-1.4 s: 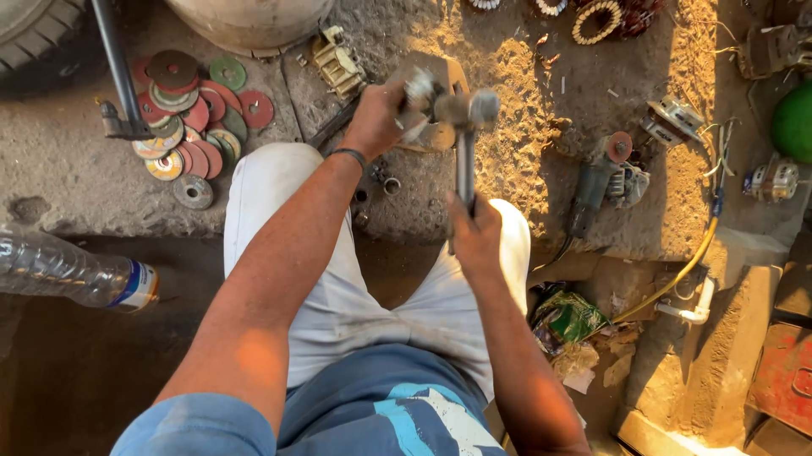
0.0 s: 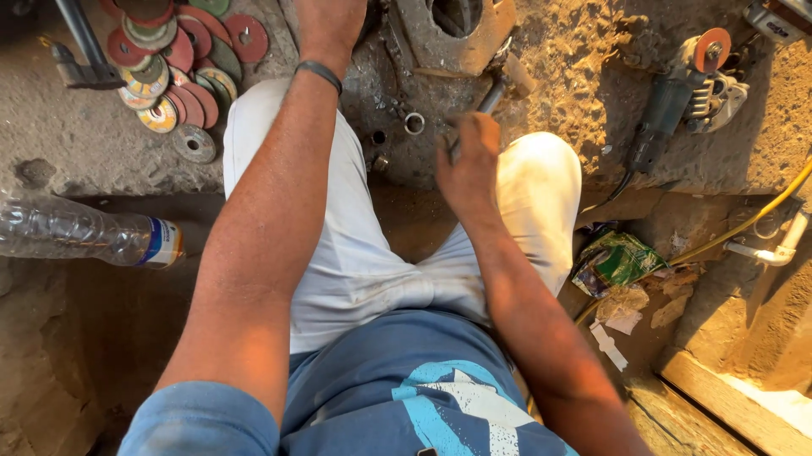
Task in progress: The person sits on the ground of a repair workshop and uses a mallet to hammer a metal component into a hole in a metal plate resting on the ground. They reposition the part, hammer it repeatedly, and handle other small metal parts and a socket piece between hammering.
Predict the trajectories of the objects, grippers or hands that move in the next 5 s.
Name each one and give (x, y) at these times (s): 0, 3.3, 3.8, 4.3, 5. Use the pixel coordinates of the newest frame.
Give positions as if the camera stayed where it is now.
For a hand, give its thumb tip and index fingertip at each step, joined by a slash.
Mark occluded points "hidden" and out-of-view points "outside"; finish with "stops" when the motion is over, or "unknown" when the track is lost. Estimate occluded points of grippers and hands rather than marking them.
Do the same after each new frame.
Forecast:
steel hammer (mallet): (490, 101) (488, 95) (488, 95) (488, 95) (501, 88)
right hand: (434, 137)/(445, 115) (386, 66)/(395, 55) (378, 187)/(378, 177) (377, 143)/(388, 123) (473, 99)/(495, 99)

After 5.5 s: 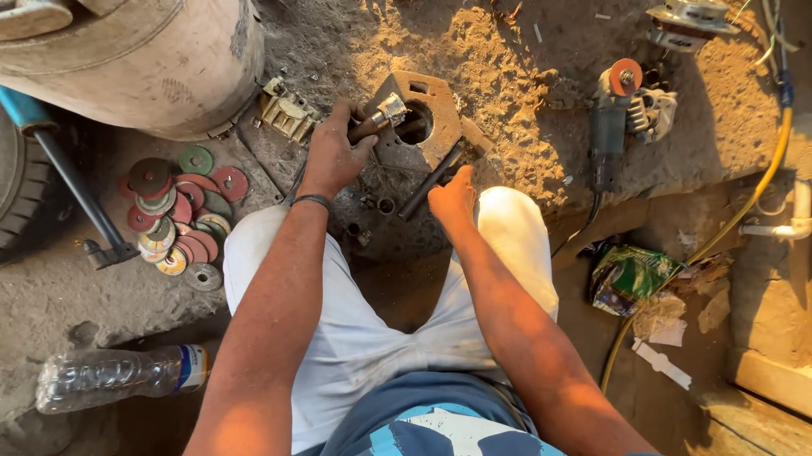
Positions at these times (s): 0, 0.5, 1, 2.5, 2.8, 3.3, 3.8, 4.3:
steel hammer (mallet): (444, 165) (449, 162) (459, 160) (452, 160) (467, 156) (408, 131) (392, 134) (416, 127)
metal shaft with silver end fitting: (377, 119) (369, 111) (371, 117) (377, 121) (382, 121) (386, 128) (382, 136) (388, 128)
left hand: (374, 136)/(357, 117) (369, 127)/(353, 125) (366, 137)/(354, 129) (386, 143)/(374, 144) (390, 143)/(378, 157) (391, 155)/(372, 156) (393, 159)/(376, 155) (371, 155)/(370, 148)
right hand: (438, 188)/(456, 176) (433, 181)/(452, 182) (447, 164)/(466, 163) (440, 175)/(457, 169) (455, 160)/(464, 163) (410, 146)/(417, 160) (398, 141)/(407, 159) (412, 141)/(421, 159)

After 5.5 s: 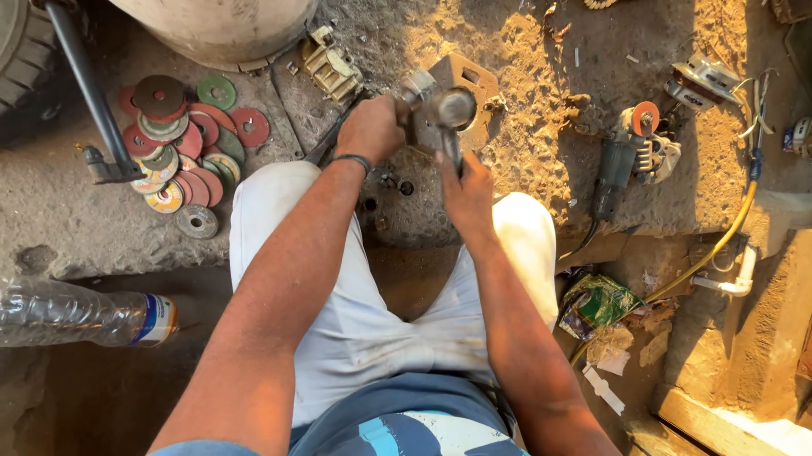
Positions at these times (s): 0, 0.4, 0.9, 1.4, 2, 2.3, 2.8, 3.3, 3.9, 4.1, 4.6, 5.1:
steel hammer (mallet): (450, 137) (523, 123) (589, 119) (509, 131) (511, 132) (513, 160) (522, 153) (495, 152) stops
metal shaft with silver end fitting: (411, 94) (417, 109) (416, 110) (416, 112) (394, 88) (420, 110) (409, 106) (408, 113) (416, 135) (423, 133) (431, 137) (422, 136)
dark steel chisel: (329, 137) (329, 137) (329, 137) (329, 137) (329, 137) (329, 137) (329, 137) (329, 137) (329, 137) (329, 137) (340, 118) (341, 107)
left hand: (395, 127)/(394, 115) (406, 145)/(402, 138) (404, 144)/(401, 137) (403, 146)/(399, 142) (393, 126)/(385, 126) (410, 146)/(401, 136) (413, 126)/(403, 120) (419, 136)/(393, 133) (410, 135)/(390, 125) (343, 109)/(334, 120) (327, 140)/(314, 124) (326, 123)/(321, 108)
right hand: (447, 152)/(451, 173) (496, 149)/(488, 165) (546, 149)/(530, 163) (498, 159)/(492, 180) (490, 162)/(484, 190) (492, 175)/(486, 190) (495, 168)/(504, 163) (451, 164)/(462, 167) (402, 159)/(395, 162) (414, 154)/(413, 165) (421, 166)/(431, 172) (418, 168)/(430, 165)

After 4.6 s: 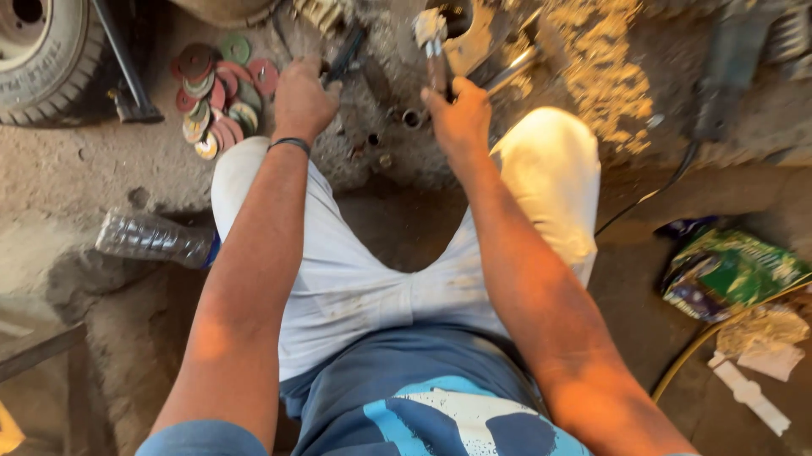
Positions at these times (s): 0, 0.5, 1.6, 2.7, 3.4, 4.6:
metal shaft with silver end fitting: (435, 57) (427, 59) (415, 74) (429, 94) (438, 53) (471, 36)
dark steel chisel: (344, 56) (343, 43) outside outside outside (436, 39)
left hand: (337, 82)/(322, 66) (333, 63)/(327, 49) outside outside/(445, 10) outside (472, 45)/(486, 4)
right hand: (426, 93)/(443, 100) (427, 96)/(443, 92) (406, 106)/(428, 95) (414, 106)/(430, 103) (442, 38)/(450, 39) (466, 69)/(464, 53)

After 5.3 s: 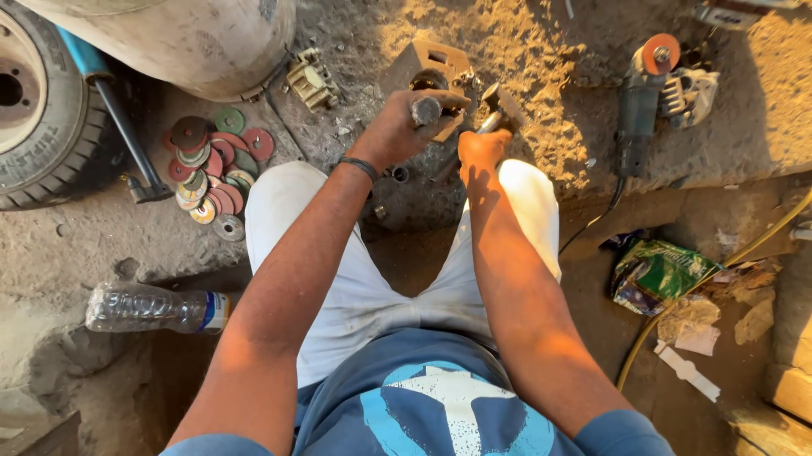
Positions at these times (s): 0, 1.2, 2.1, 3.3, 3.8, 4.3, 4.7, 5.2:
steel hammer (mallet): (490, 123) (487, 145) (652, 163) (508, 169) (555, 134) (685, 98) (482, 122) (677, 117)
metal shaft with silver end fitting: (450, 109) hidden hidden hidden hidden (460, 84) (457, 82) (454, 81)
dark steel chisel: (426, 115) (442, 111) (459, 112) (454, 142) (430, 100) (442, 89) (434, 92) (467, 82)
left hand: (455, 125)/(467, 104) (459, 116)/(463, 111) (464, 122)/(474, 113) (436, 127)/(461, 127) (449, 110)/(447, 98) (449, 99)/(457, 77) (459, 89)/(459, 79) (472, 96)/(472, 83)
right hand: (472, 133)/(491, 133) (488, 168)/(492, 184) (609, 180)/(597, 192) (495, 204)/(511, 211) (524, 173)/(530, 180) (634, 163)/(633, 168) (494, 167)/(502, 178) (611, 114)/(618, 130)

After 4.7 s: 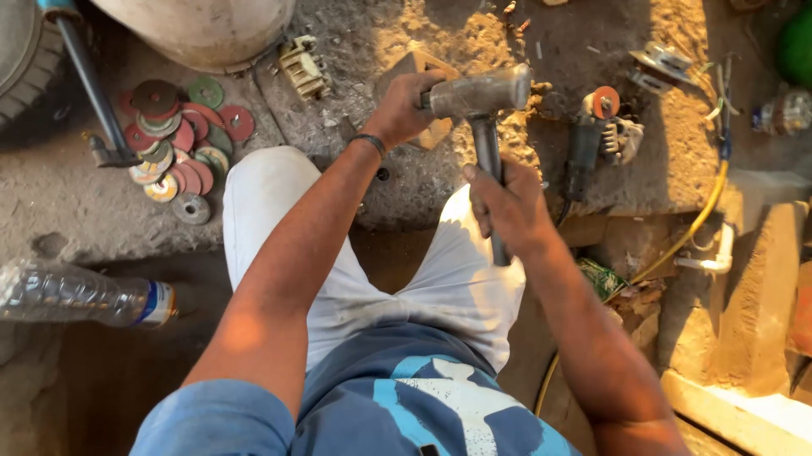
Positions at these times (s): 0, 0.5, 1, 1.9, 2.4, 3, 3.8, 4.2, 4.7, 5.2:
steel hammer (mallet): (483, 133) (663, 148) (735, 204) (581, 143) (656, 173) (778, 220) (501, 210) stops
metal shaft with silver end fitting: (455, 94) (452, 92) (449, 90) hidden hidden hidden (441, 80) stops
dark steel chisel: (426, 100) (456, 96) (421, 71) (446, 96) (444, 82) (433, 68) (345, 119) (343, 132) (372, 138) (372, 138)
left hand: (450, 101)/(450, 92) (459, 109)/(460, 97) (445, 87)/(441, 92) (447, 107)/(449, 104) (456, 95)/(454, 92) (456, 80)/(434, 93) (357, 90)/(343, 86) (343, 68)/(337, 76) (331, 95)/(326, 108) (370, 76)/(372, 65)
right hand: (487, 175)/(491, 186) (614, 139)/(612, 154) (739, 159)/(711, 173) (551, 172)/(554, 179) outside outside/(768, 194) (489, 224)/(486, 237) (497, 220)/(496, 237) (496, 219)/(495, 236) (493, 219)/(490, 234)

